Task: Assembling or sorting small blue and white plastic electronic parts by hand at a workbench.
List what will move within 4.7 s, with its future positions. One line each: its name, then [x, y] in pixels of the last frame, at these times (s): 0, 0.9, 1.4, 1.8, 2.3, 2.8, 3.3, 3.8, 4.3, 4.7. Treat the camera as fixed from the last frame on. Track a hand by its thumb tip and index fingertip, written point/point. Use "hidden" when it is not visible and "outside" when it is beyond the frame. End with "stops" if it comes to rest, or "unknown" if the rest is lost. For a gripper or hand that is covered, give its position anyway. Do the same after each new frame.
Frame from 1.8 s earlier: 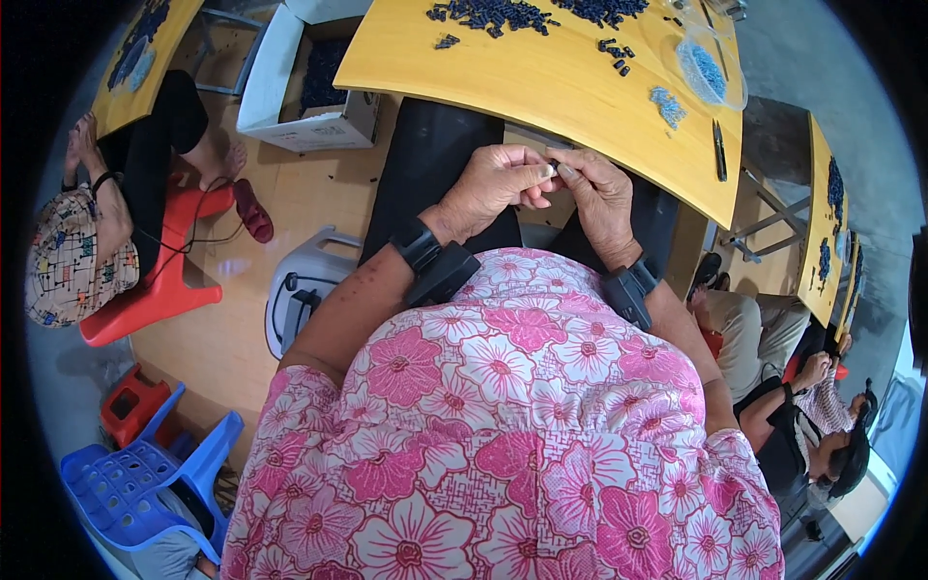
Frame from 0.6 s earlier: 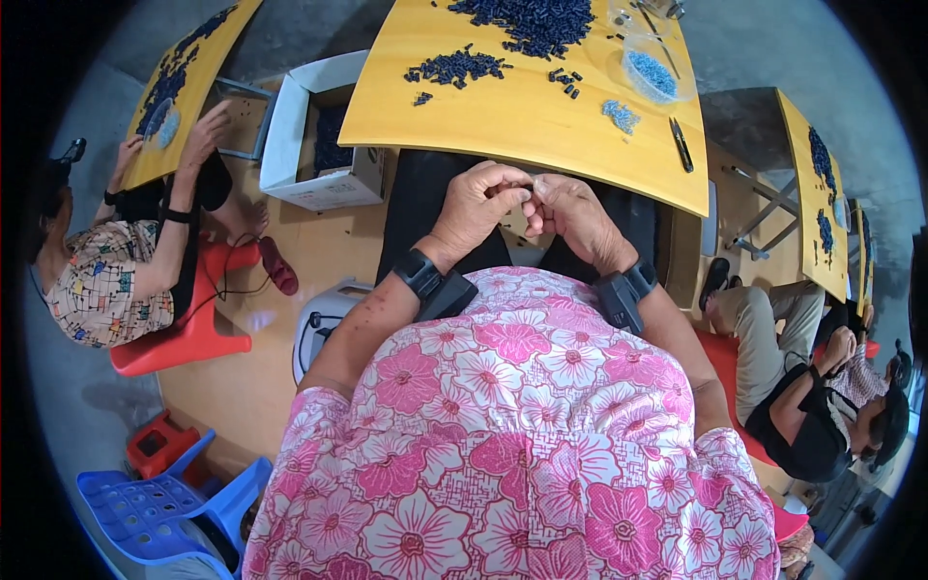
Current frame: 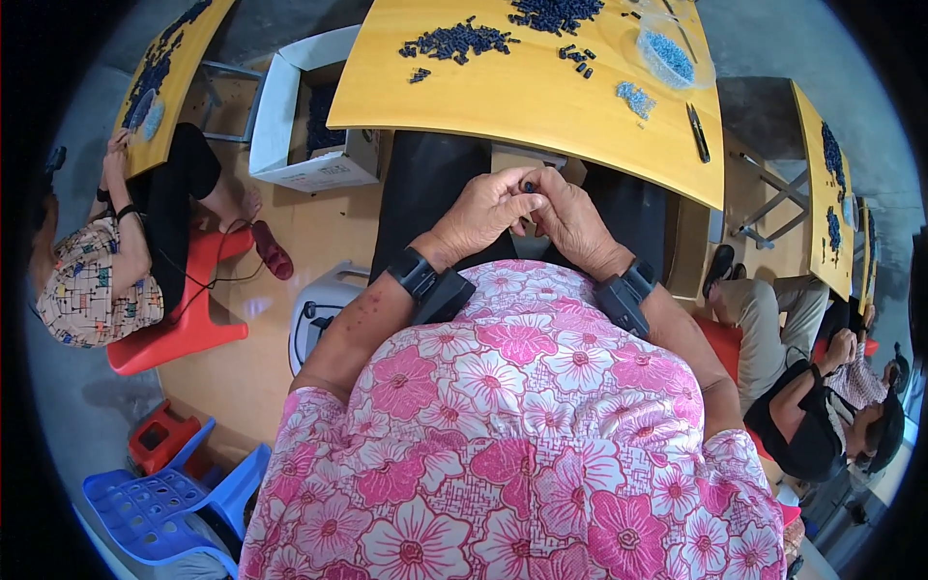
dark blue plastic connector: [529, 187] [543, 176] [699, 184] hidden hidden hidden hidden hidden hidden hidden
dark blue plastic sleeve: hidden hidden hidden hidden hidden [589, 79] [579, 105] [537, 175] [535, 182] [530, 186]
left hand: [542, 198]/[546, 180] [536, 191]/[542, 164] [517, 182]/[526, 164] [520, 186]/[528, 169] [530, 197]/[538, 176] [528, 193]/[539, 172] [527, 190]/[538, 173] [528, 183]/[536, 185] [529, 186]/[536, 188] [525, 195]/[529, 189]
right hand: [533, 194]/[523, 186] [543, 189]/[540, 168] [689, 189]/[701, 167] [721, 231]/[726, 225] [727, 161]/[725, 155] [590, 89]/[597, 80] [579, 114]/[586, 103] [541, 189]/[542, 167] [542, 191]/[537, 172] [550, 184]/[544, 173]

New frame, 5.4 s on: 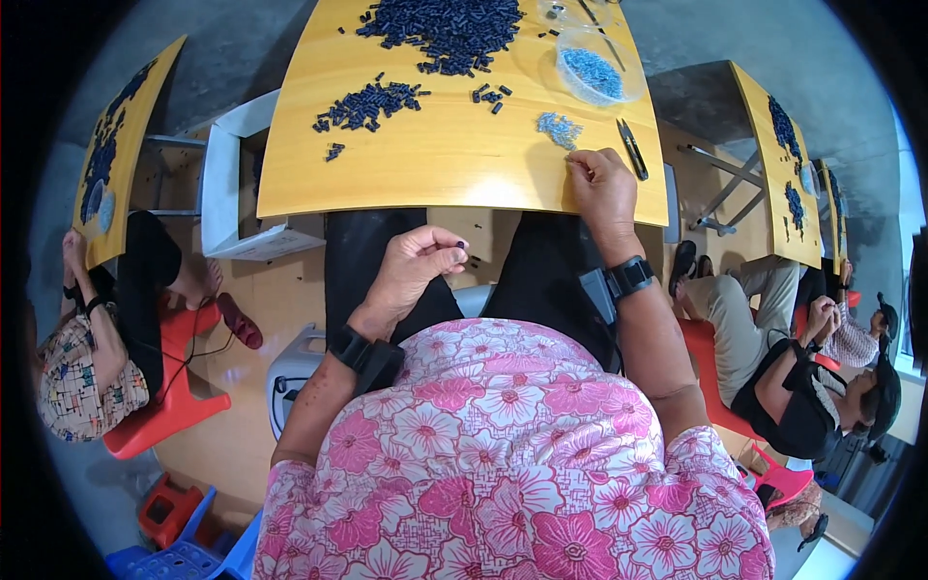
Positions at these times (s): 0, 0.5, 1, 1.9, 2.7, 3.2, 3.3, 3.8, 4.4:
right hand: [576, 166]/[575, 161] [573, 168]/[576, 164] [491, 235]/[486, 224] [479, 247]/[478, 236] [480, 235]/[463, 226] [486, 256]/[461, 242] [483, 255]/[459, 242] [444, 123]/[444, 110] [440, 107]/[445, 103]

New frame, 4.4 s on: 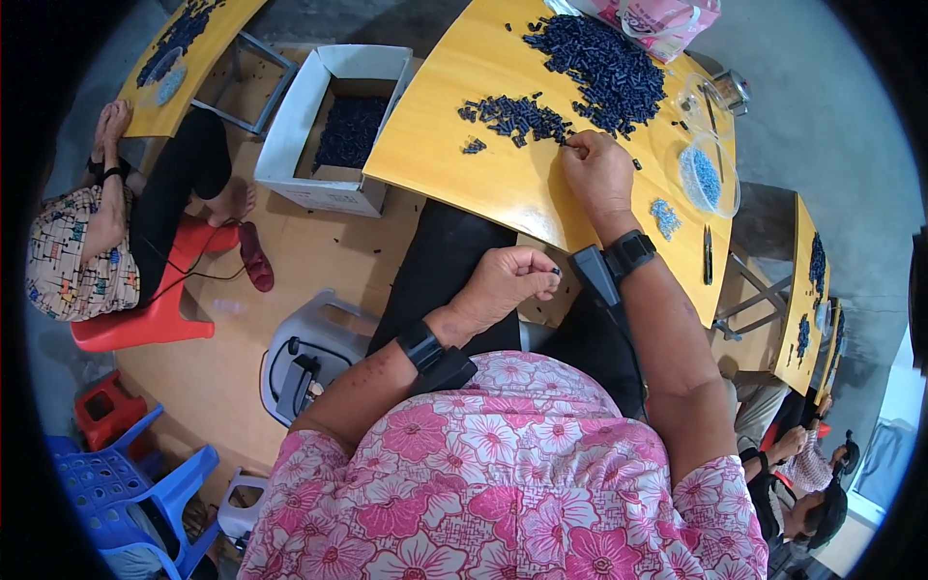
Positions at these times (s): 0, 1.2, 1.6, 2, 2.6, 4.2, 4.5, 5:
small dark blue plastic plug: [564, 142] [576, 211] [560, 271] [558, 275] [559, 268] hidden hidden hidden
right hand: [572, 148]/[576, 146] [591, 221]/[587, 211] [572, 275]/[568, 266] [569, 282]/[566, 274] [559, 277]/[560, 267] [563, 279]/[558, 267] stops

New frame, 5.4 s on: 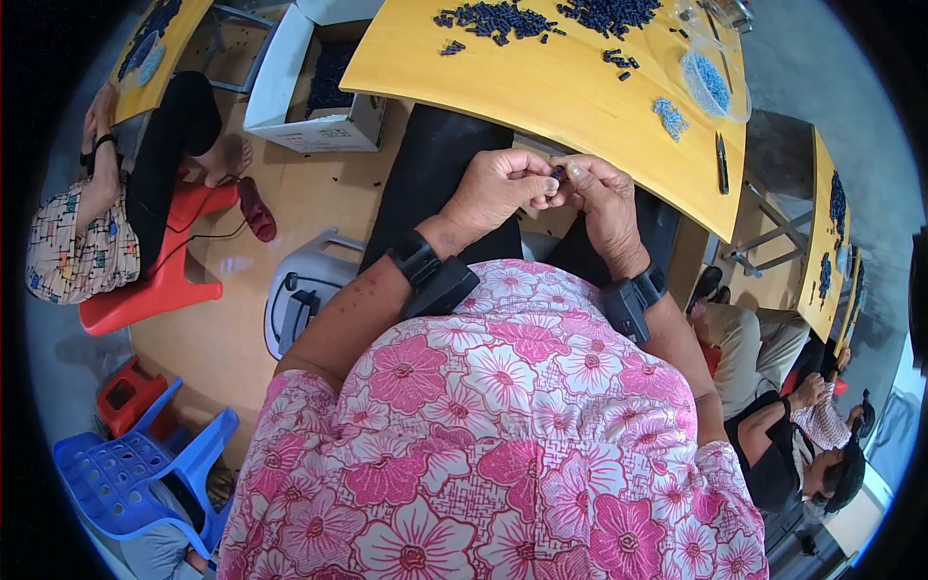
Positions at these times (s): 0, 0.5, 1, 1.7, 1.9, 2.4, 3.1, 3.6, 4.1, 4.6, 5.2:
dark blue plastic sleeve: [558, 174] [557, 180] [557, 175] [554, 170] [547, 176] [546, 184] [541, 185] [541, 182] [600, 173] hidden hidden
left hand: [551, 184]/[552, 182] [551, 186]/[552, 188] [551, 184]/[553, 182] [551, 181]/[560, 163] [559, 190]/[565, 163] [563, 198]/[565, 175] [551, 192]/[561, 176] [547, 187]/[554, 177] [542, 181]/[546, 156] [534, 179]/[540, 156] [549, 199]/[559, 180]
right hand: [573, 168]/[555, 168] [568, 170]/[560, 172] [570, 165]/[550, 170] [563, 168]/[542, 177] [557, 184]/[542, 178] [551, 192]/[543, 178] [547, 193]/[540, 183] [548, 185]/[542, 185] [602, 185]/[603, 169] [729, 262]/[730, 252] [730, 213]/[729, 206]

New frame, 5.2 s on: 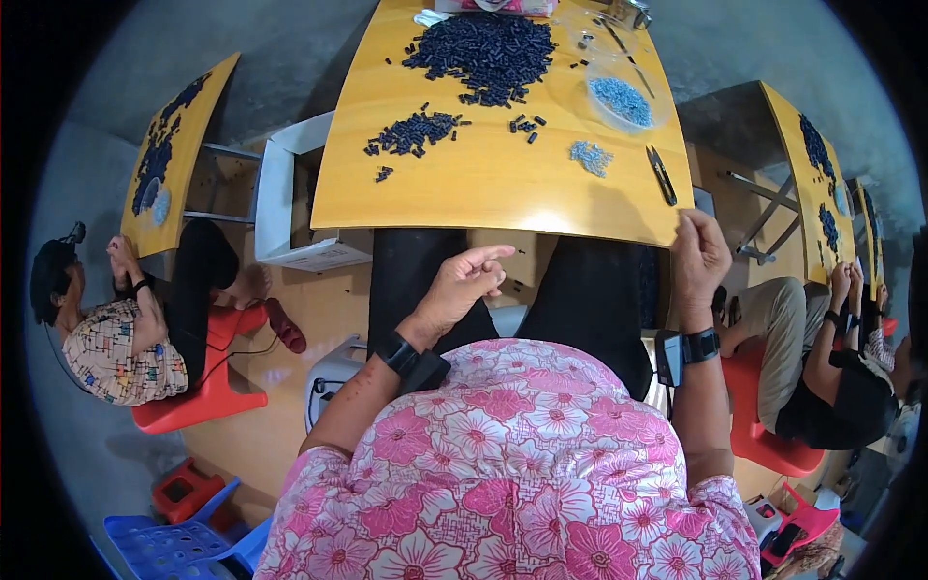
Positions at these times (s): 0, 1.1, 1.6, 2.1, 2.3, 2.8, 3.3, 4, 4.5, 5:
dark blue plastic sleeve: hidden [530, 163] [526, 217] [501, 250] stops
left hand: [503, 274]/[511, 253] [504, 270]/[516, 250] [499, 261]/[508, 243] stops
right hand: [682, 220]/[679, 214] [539, 165]/[534, 158] [531, 221]/[525, 214] [511, 251]/[511, 243] [508, 254]/[506, 243] [507, 256]/[497, 251] [561, 211]/[557, 199] [584, 173]/[587, 164] stops

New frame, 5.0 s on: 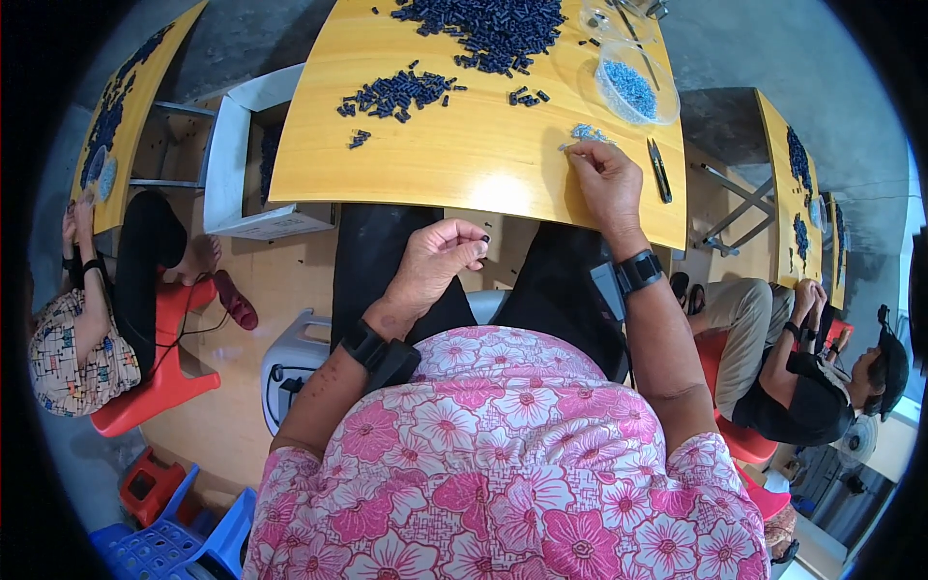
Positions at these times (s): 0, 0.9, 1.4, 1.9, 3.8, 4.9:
tiny light blue insert: [563, 148] [548, 146] [548, 143] [548, 143] [535, 159] hidden
right hand: [577, 158]/[577, 152] [558, 152]/[563, 149] [559, 156]/[559, 152] [558, 157]/[557, 152] [552, 171]/[548, 166] [541, 181]/[532, 171]

